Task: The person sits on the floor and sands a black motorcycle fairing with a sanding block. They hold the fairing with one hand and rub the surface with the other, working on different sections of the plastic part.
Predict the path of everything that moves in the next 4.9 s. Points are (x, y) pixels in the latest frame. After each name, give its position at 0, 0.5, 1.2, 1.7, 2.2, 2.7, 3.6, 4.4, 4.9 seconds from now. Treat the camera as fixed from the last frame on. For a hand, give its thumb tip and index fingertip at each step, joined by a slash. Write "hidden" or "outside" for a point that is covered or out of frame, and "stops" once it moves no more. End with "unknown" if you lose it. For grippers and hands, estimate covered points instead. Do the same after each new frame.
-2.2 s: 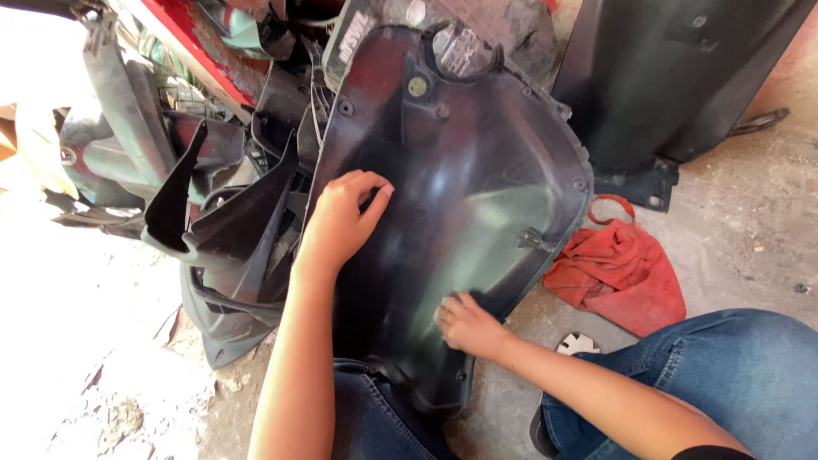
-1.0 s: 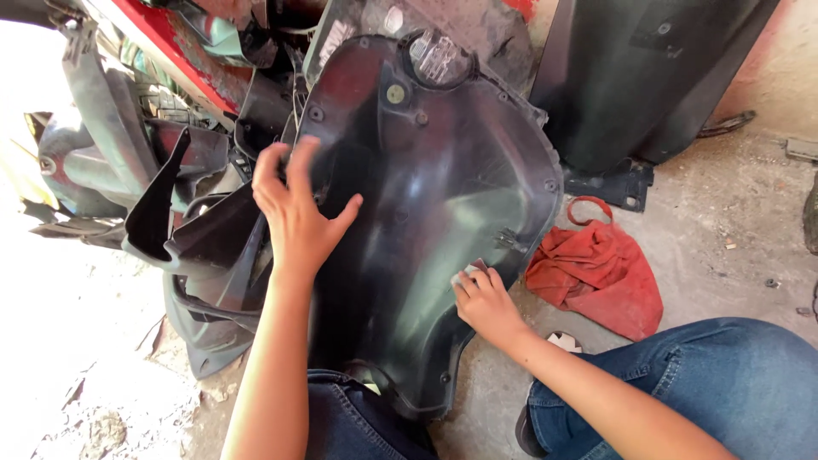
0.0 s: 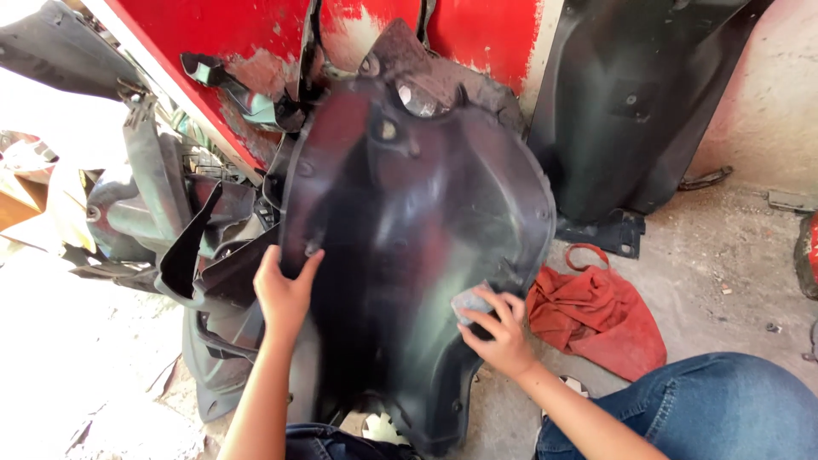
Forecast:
black plastic motorcycle fairing with round notch: (396, 256) (384, 237) (384, 236) (379, 240) (382, 242) (387, 242) (386, 240) stops
small gray folded sanding pad: (470, 305) (461, 277) (460, 270) (447, 290) (433, 330) (450, 318) (476, 273) (458, 278) (455, 276)
left hand: (322, 251)/(297, 257) (310, 241)/(282, 248) (317, 246)/(276, 261) (310, 236)/(261, 230) (305, 237)/(250, 234) (298, 240)/(246, 233) (296, 242)/(246, 234) (309, 236)/(260, 227) (317, 235)/(269, 229)
right hand: (464, 326)/(465, 311) (463, 299)/(459, 281) (455, 296)/(452, 273) (446, 319)/(438, 299) (445, 341)/(432, 326) (465, 332)/(454, 317) (477, 293)/(477, 279) (459, 306)/(455, 281) (458, 308)/(444, 286)

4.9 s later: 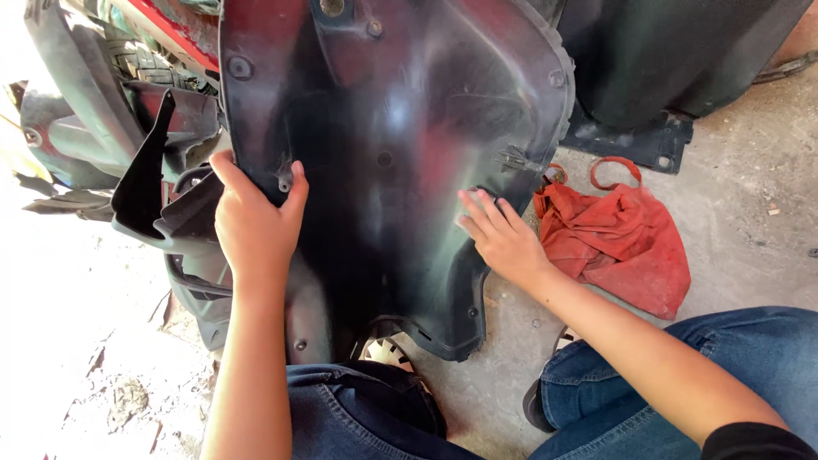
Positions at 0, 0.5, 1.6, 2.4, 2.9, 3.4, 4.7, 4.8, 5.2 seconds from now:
small gray folded sanding pad: (476, 204) (475, 195) (452, 258) (450, 266) (442, 276) (433, 254) (430, 257) (429, 280) (428, 258)
right hand: (478, 241)/(462, 216) (470, 250)/(460, 238) (465, 274)/(449, 252) (456, 288)/(448, 261) (453, 285)/(445, 264) (443, 272)/(431, 256) (436, 286)/(423, 268) (439, 295)/(427, 281) (437, 273)/(422, 257)

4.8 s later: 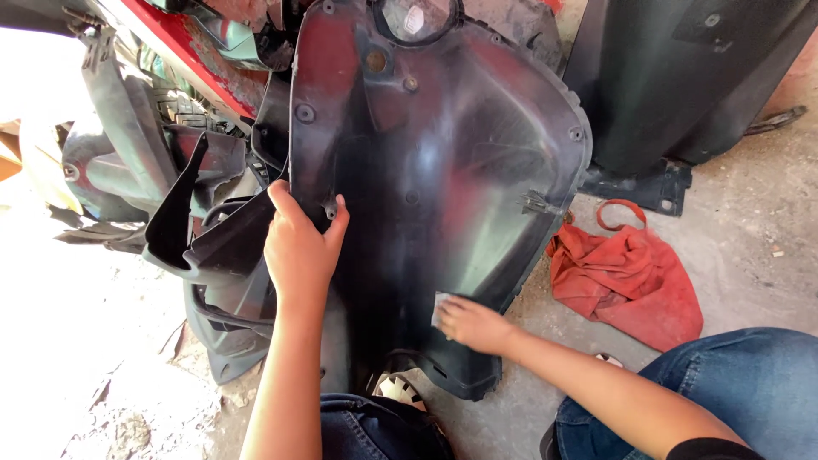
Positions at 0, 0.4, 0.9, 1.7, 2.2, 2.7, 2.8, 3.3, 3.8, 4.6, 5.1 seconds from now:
small gray folded sanding pad: (442, 310) (443, 288) (434, 289) (452, 229) (444, 258) (445, 261) (441, 287) (463, 263) (504, 217) (522, 193) (529, 201)
right hand: (452, 325)/(441, 311) (451, 303)/(437, 287) (441, 297)/(432, 288) (455, 253)/(445, 236) (448, 285)/(436, 267) (451, 290)/(437, 274) (450, 299)/(435, 288) (476, 279)/(460, 264) (508, 256)/(492, 229) (523, 228)/(516, 198) (531, 233)/(525, 207)

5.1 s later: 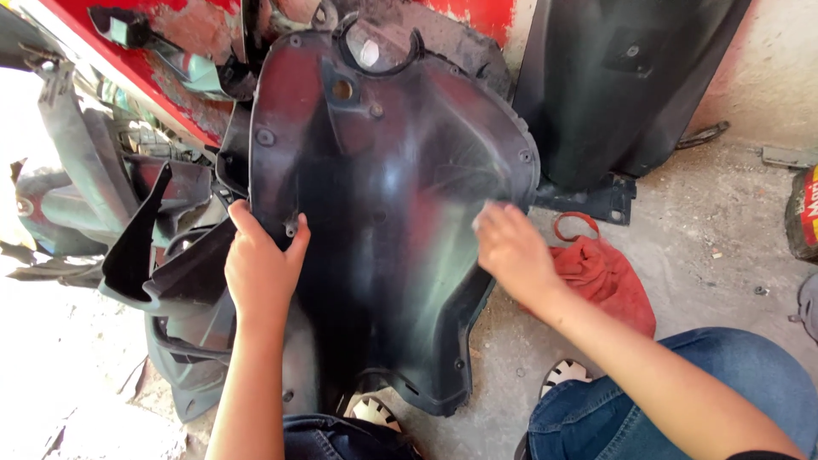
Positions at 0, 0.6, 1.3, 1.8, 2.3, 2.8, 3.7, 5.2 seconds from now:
black plastic motorcycle fairing with round notch: (380, 222) (381, 221) (378, 221) (376, 221) (374, 224) (368, 223) (384, 183) (334, 174)
small gray folded sanding pad: (486, 217) (489, 236) (490, 231) (479, 236) (467, 244) (504, 229) (533, 232) (463, 218)
left hand: (304, 217)/(245, 206) (303, 217)/(243, 208) (303, 216)/(244, 205) (299, 216)/(238, 207) (288, 226)/(226, 212) (277, 270)/(238, 244) (293, 251)/(244, 226) (249, 229)/(174, 207)
right hand: (489, 247)/(483, 223) (489, 267)/(486, 243) (491, 260)/(485, 239) (478, 271)/(469, 249) (468, 273)/(450, 259) (529, 247)/(523, 232) (526, 211)/(525, 219) (456, 183)/(456, 188)

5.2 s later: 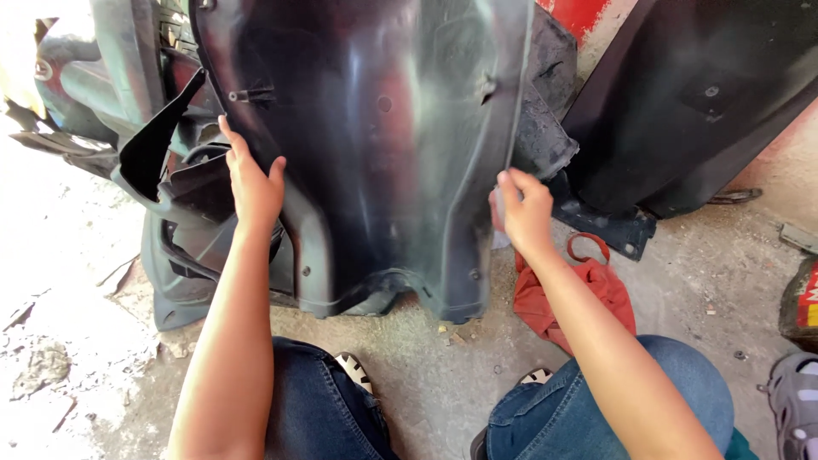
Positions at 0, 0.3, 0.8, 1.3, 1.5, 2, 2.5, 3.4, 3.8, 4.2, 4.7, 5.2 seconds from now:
black plastic motorcycle fairing with round notch: (385, 130) (382, 128) (412, 128) (458, 151) (463, 151) (458, 152) (456, 157) (459, 156) stops
small gray folded sanding pad: (498, 211) (501, 212) (554, 216) (603, 245) (616, 247) (593, 242) (621, 244) (562, 234) (568, 234) (558, 236) (556, 233) (611, 174)
left hand: (282, 162)/(217, 118) (293, 165)/(212, 117) (299, 137)/(211, 82) (345, 142)/(277, 65) (345, 140)/(278, 62) (346, 137)/(279, 86) (355, 142)/(293, 119) (361, 140)/(303, 118) (361, 139)/(305, 118) (364, 138)/(306, 117) (364, 136)/(308, 118) (362, 139)/(301, 114)
right hand: (504, 174)/(499, 180) (496, 183)/(501, 178) (567, 166)/(556, 176) (622, 196)/(607, 202) (637, 198)/(620, 206) (611, 194)/(594, 207) (656, 211)/(639, 228) (585, 216)/(599, 213) (591, 230)/(588, 222) (541, 264)/(571, 231) (554, 265)/(552, 228) (578, 223)/(586, 195)

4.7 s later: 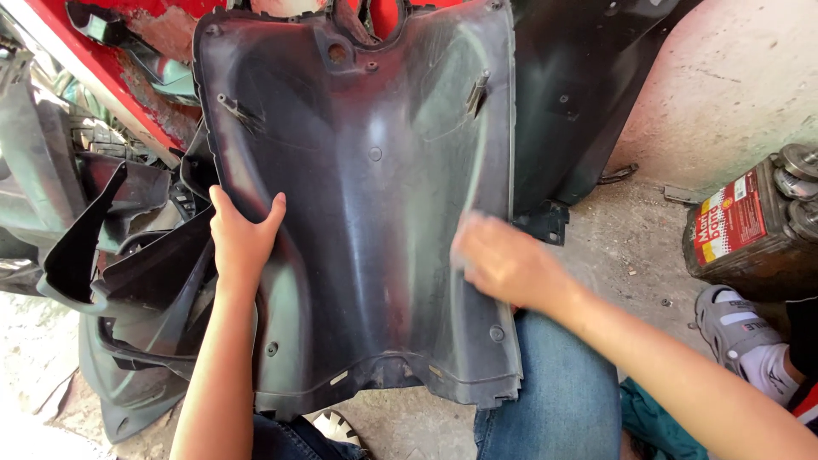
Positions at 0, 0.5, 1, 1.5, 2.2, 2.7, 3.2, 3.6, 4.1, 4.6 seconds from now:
small gray folded sanding pad: (465, 243) (490, 185) (490, 205) (482, 239) (480, 260) (454, 300) (466, 271) (461, 261) (442, 316) (466, 317)
right hand: (472, 269)/(460, 239) (478, 230)/(476, 206) (486, 235)/(480, 216) (487, 263)/(476, 248) (479, 289)/(469, 263) (465, 329)/(449, 309) (461, 313)/(453, 295) (451, 306)/(449, 290) (446, 341)/(444, 321) (480, 347)/(463, 322)

